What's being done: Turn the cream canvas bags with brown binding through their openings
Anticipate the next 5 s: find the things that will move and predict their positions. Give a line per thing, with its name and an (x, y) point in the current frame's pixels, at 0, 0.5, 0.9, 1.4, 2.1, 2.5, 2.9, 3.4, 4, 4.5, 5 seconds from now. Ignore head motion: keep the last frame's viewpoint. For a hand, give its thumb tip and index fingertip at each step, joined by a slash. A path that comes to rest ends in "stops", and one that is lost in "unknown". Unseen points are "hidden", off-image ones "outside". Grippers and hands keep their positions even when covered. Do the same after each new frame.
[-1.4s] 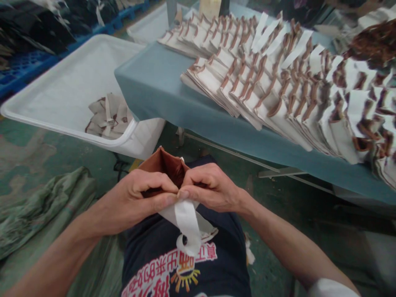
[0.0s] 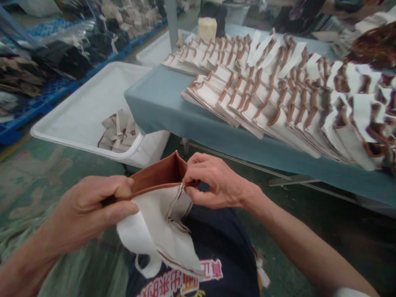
cream canvas bag with brown lining: (164, 213) (166, 194) (168, 213) (173, 212) (166, 214) (158, 214) (160, 214) (163, 216) (171, 219) (172, 214) (163, 215)
left hand: (137, 197)/(111, 218) (132, 156)/(149, 171) (159, 178)/(175, 182) (168, 187)/(174, 194) (173, 192)/(164, 198) (160, 192)/(160, 199) (159, 187)/(159, 198) (160, 191)/(160, 203) (158, 192)/(158, 200) (166, 189)/(168, 199) (161, 187)/(166, 192)
right hand: (191, 188)/(189, 194) (192, 159)/(192, 169) (189, 176)/(190, 182) (174, 201)/(186, 189) (169, 193)/(178, 193) (164, 192)/(170, 190) (170, 183)/(165, 191) (177, 185)/(173, 192) (180, 188)/(179, 196) (181, 189)/(181, 192) (172, 189)/(175, 190)

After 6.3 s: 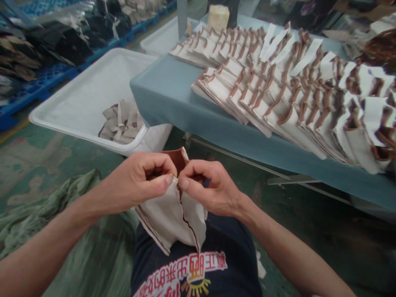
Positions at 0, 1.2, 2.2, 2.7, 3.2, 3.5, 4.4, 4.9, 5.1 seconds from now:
cream canvas bag with brown lining: (173, 208) (169, 211) (176, 210) (177, 203) (190, 209) (189, 215) (182, 216) (194, 216) (186, 215)
right hand: (179, 182)/(183, 191) (173, 185)/(181, 190) (182, 183)/(193, 187) (180, 177)/(189, 181) (193, 182)/(210, 181) (193, 180)/(203, 184) (197, 184)/(194, 193) (194, 196)/(207, 205) (190, 188)/(199, 196)

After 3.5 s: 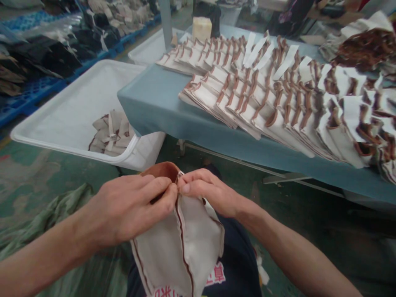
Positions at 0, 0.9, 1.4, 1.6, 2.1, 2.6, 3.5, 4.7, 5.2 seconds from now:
cream canvas bag with brown lining: (177, 234) (170, 236) (180, 239) (173, 236) (178, 248) (184, 242) (169, 230) (188, 220) (185, 225)
left hand: (158, 193)/(176, 197) (166, 200)/(159, 216) (175, 214)/(162, 227) (170, 202)/(167, 217) (182, 198)/(158, 229) (178, 206)/(160, 234) unknown
right hand: (180, 196)/(192, 199) (185, 198)/(184, 208) (176, 219)/(196, 222) (175, 206)/(187, 212) (180, 211)/(190, 216) (194, 193)/(211, 206) (199, 197)/(202, 192) (191, 188)/(187, 188) (184, 193)/(185, 195)

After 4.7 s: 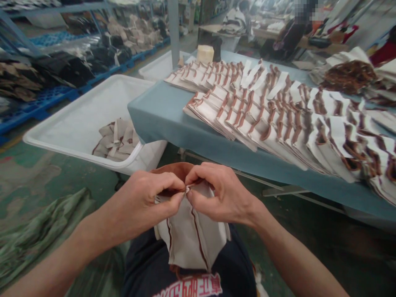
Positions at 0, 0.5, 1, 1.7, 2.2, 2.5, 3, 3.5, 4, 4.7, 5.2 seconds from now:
cream canvas bag with brown lining: (189, 221) (185, 226) (183, 226) (181, 225) (183, 227) (182, 228) (184, 230) (186, 230) (189, 229) (181, 225) (181, 229)
left hand: (176, 192)/(181, 201) (172, 192)/(175, 201) (167, 188)/(167, 201) (169, 190)/(166, 205) (168, 192)/(168, 204) (169, 196)/(166, 204) (179, 203)/(169, 211) (177, 203)/(172, 209) (174, 198)/(175, 206) (168, 197)/(165, 206) (160, 194)/(159, 205)
right hand: (192, 192)/(188, 192) (186, 197)/(186, 198) (180, 195)/(183, 197) (178, 195)/(185, 200) (179, 197)/(187, 202) (176, 198)/(188, 203) (176, 202)/(193, 207) (183, 202)/(190, 206) (191, 199)/(192, 201) (179, 200)/(185, 200) (180, 198)/(179, 199)

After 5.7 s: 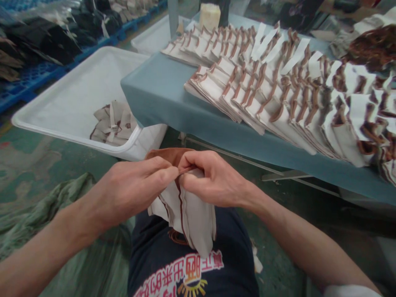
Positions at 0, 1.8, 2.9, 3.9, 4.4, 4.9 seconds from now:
cream canvas bag with brown lining: (184, 203) (190, 207) (192, 208) (194, 208) (189, 205) (188, 206)
right hand: (183, 181)/(187, 181) (193, 190)/(192, 194) (188, 190)/(190, 197) (185, 200)/(193, 192) (185, 185)/(187, 188) (187, 181)/(184, 187)

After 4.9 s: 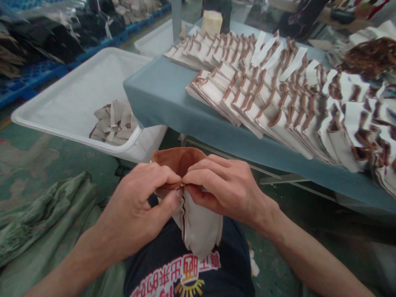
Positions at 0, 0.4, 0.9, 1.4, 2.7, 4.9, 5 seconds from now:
cream canvas bag with brown lining: (188, 206) (189, 208) (192, 208) (192, 210) (180, 216) (196, 203) (197, 201)
left hand: (175, 186)/(178, 196) (177, 189)/(184, 199) (187, 197)/(185, 209) (189, 198)/(188, 216) (160, 174)/(162, 206) unknown
right hand: (188, 182)/(184, 187) (192, 187)/(189, 192) (199, 188)/(194, 194) (204, 193)/(195, 197) (186, 188)/(190, 198) (210, 167)/(222, 169) (204, 172)/(215, 175)

